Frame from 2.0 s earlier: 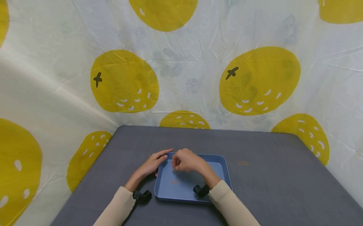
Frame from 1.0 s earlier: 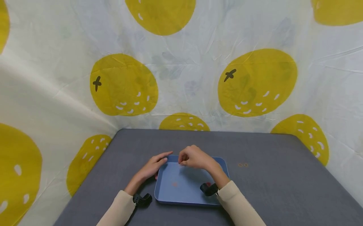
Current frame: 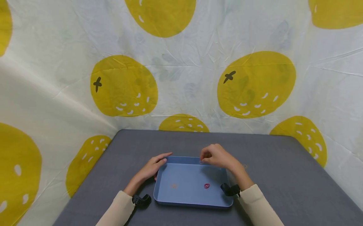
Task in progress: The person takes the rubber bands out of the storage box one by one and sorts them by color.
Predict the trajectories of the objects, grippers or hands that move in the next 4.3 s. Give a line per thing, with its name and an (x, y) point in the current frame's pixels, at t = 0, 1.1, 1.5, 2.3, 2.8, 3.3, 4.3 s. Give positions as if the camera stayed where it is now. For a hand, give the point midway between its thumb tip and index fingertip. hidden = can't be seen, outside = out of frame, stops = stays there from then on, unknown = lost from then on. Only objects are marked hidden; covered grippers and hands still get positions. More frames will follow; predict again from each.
yellow rubber band: (201, 163) (216, 156) stops
right hand: (205, 162) (222, 157) stops

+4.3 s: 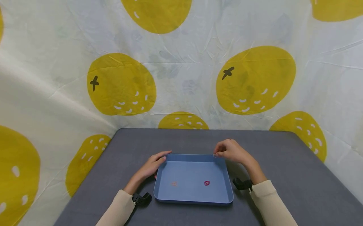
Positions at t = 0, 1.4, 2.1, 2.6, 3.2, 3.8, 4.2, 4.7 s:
yellow rubber band: (215, 156) (225, 155) (245, 159) (251, 163) stops
right hand: (220, 156) (231, 154) (250, 158) (257, 162) (258, 164) (258, 163) (260, 160) (255, 157)

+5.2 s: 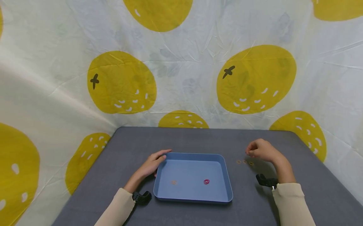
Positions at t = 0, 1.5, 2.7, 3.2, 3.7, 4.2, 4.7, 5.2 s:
right hand: (252, 155) (248, 155) (245, 157) stops

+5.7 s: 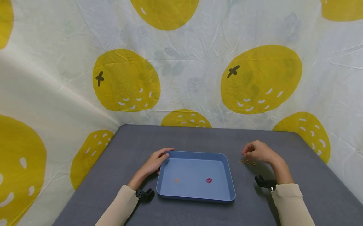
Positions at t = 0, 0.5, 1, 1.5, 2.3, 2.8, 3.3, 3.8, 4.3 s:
right hand: (249, 157) (247, 153) (241, 149) (217, 153) (176, 169) (176, 174) (176, 179) (178, 179) (175, 174)

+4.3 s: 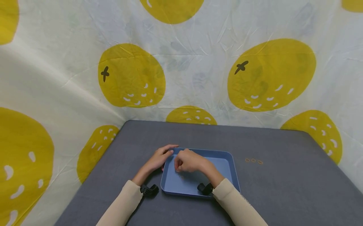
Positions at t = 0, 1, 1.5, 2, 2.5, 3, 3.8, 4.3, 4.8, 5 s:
yellow rubber band: (178, 172) (186, 164) (203, 159) (223, 156) (242, 155) (254, 156) (265, 162) stops
right hand: (180, 171) (189, 164) (207, 159) (228, 156) (246, 154) (260, 156) (271, 162) stops

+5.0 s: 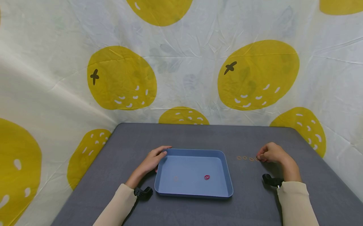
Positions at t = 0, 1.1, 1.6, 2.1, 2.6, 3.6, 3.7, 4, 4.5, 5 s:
right hand: (263, 159) (264, 160) (260, 156) (257, 153) (251, 151) (237, 149) (235, 149) (231, 148) (223, 149) (210, 155)

